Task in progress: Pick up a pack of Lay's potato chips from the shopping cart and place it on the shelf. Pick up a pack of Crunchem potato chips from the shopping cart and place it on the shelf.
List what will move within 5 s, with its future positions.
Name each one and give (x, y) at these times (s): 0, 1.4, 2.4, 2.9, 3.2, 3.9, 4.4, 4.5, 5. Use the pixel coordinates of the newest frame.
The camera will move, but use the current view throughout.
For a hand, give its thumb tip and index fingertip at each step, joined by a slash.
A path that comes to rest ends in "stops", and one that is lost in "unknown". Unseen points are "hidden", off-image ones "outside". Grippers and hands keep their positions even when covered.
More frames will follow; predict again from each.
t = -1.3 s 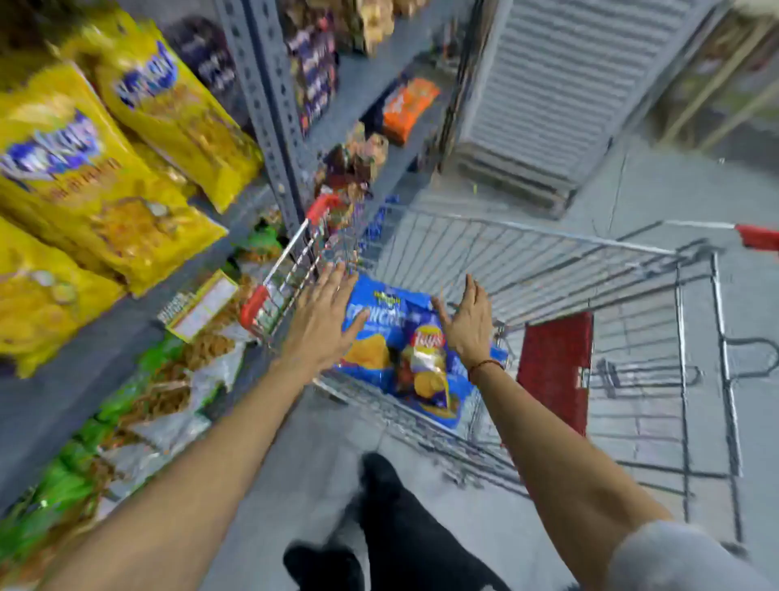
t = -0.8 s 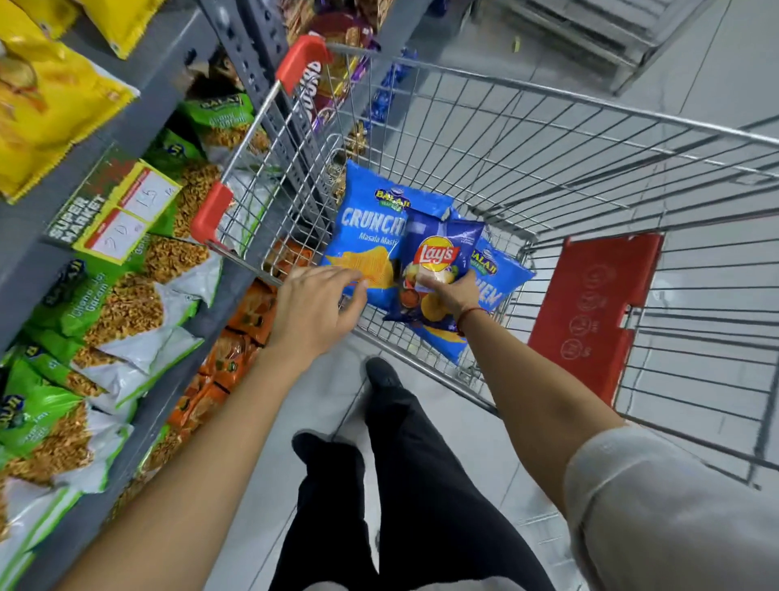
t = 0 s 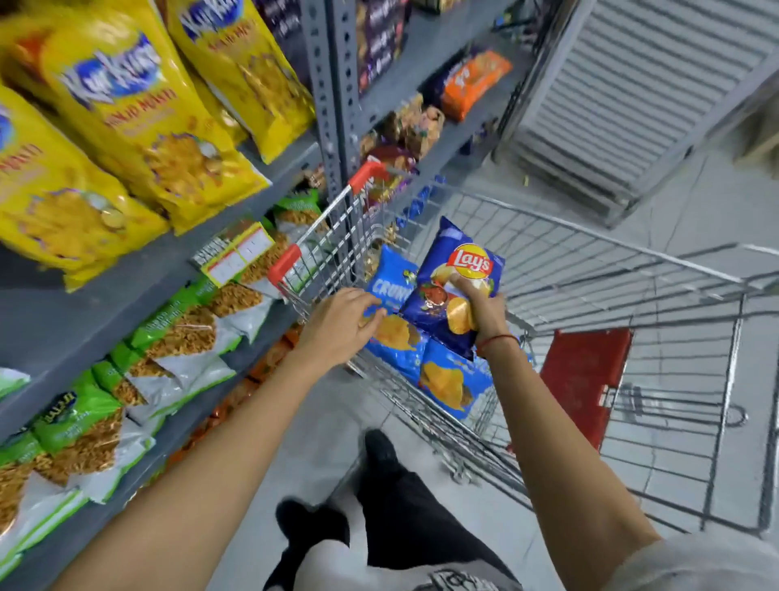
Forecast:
blue Balaji Crunchem chip pack: (393, 311) (393, 311) (393, 311) (393, 311) (393, 311) (398, 302) (402, 298) (406, 292) (432, 175)

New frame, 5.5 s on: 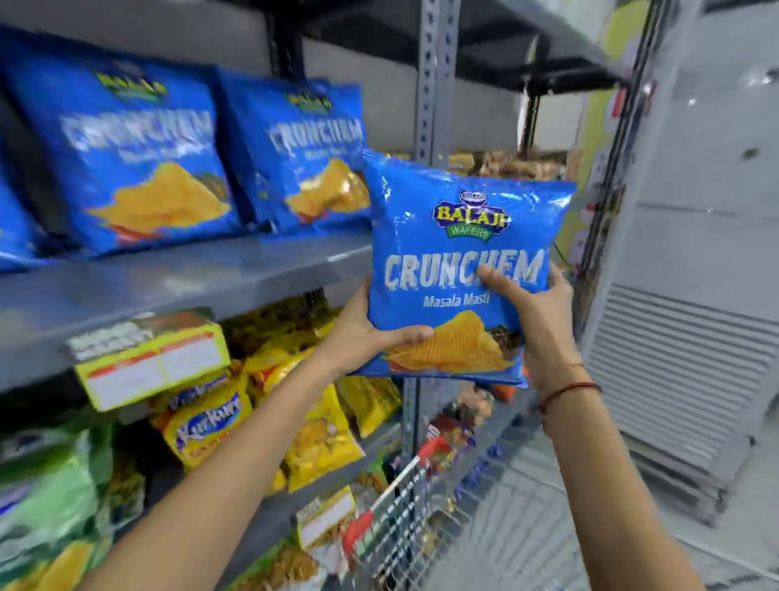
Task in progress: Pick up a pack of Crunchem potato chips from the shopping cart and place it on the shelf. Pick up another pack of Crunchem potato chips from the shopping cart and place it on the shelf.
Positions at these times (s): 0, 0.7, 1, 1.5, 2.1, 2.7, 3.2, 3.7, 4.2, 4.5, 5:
blue Balaji Crunchem chip pack: (460, 271) (176, 118) (162, 164) (150, 157) (157, 167) stops
blue Balaji Crunchem chip pack: outside outside outside outside outside outside outside outside (514, 531) (490, 441) (382, 186)
left hand: (429, 335)/(408, 281) (159, 178)/(117, 123) (148, 196)/(112, 167) (126, 170)/(22, 109) (404, 364)/(396, 337) outside/(479, 577) outside outside (504, 565)/(497, 522) (480, 478)/(461, 431) (349, 268)/(298, 190)
right hand: (479, 273)/(495, 255) (191, 94)/(222, 83) (176, 132)/(217, 131) (238, 160)/(271, 153) (461, 347)/(469, 346) outside outside outside (524, 547)/(539, 538) (500, 458)/(516, 441) (401, 225)/(422, 191)

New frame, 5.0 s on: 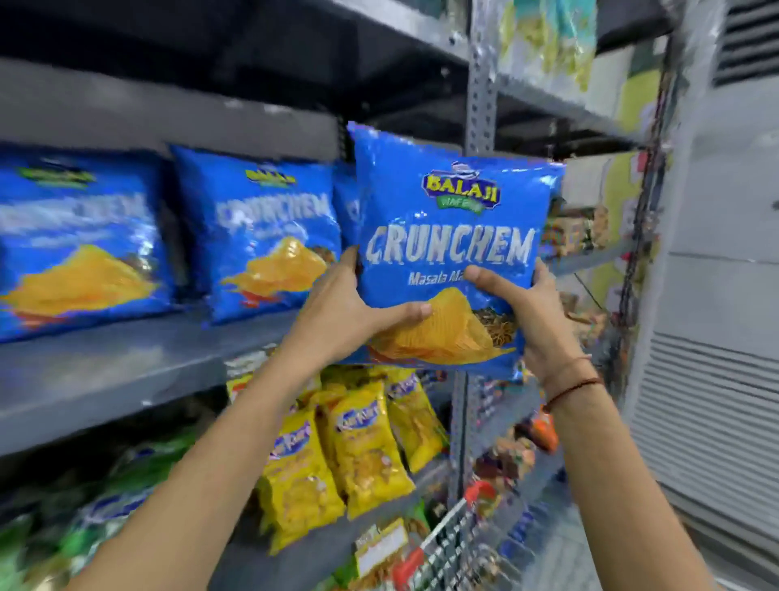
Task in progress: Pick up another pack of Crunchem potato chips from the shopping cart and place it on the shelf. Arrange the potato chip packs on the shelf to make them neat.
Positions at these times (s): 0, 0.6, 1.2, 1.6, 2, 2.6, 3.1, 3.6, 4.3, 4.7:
blue Balaji Crunchem chip pack: (450, 250) (80, 206) (61, 246) (63, 248) (45, 252) (45, 252) (45, 252) (45, 252) (61, 241) (63, 243)
left hand: (431, 308)/(389, 254) (78, 266)/(7, 209) (46, 278)/outside outside outside outside outside outside (56, 299)/(2, 244) (41, 281)/outside
right hand: (468, 278)/(479, 252) (117, 221)/(157, 193) (85, 242)/(122, 226) (88, 228)/(171, 197) outside outside outside (45, 210)/(106, 189) (85, 274)/(122, 225) (94, 263)/(157, 212)

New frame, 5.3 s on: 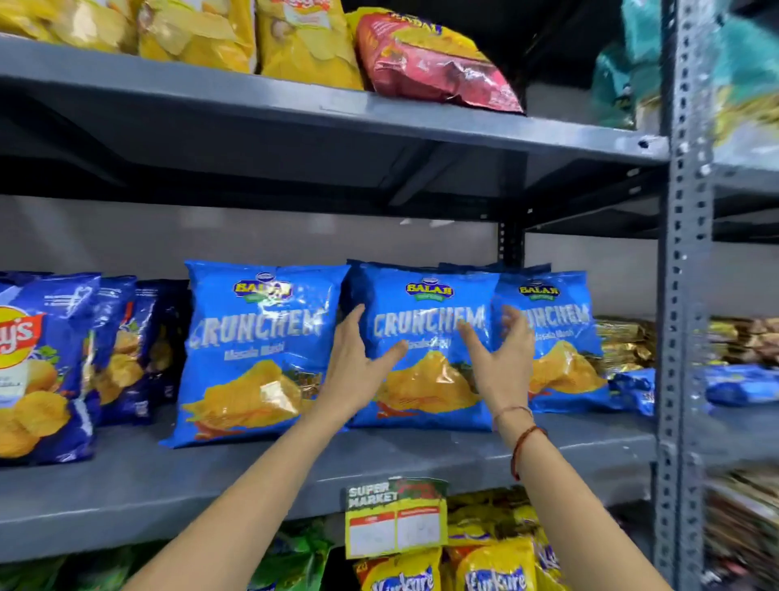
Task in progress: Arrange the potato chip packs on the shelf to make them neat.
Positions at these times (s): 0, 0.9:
left hand: (405, 342)/(362, 301) (418, 365)/(358, 331)
right hand: (460, 321)/(498, 307) (473, 320)/(485, 320)

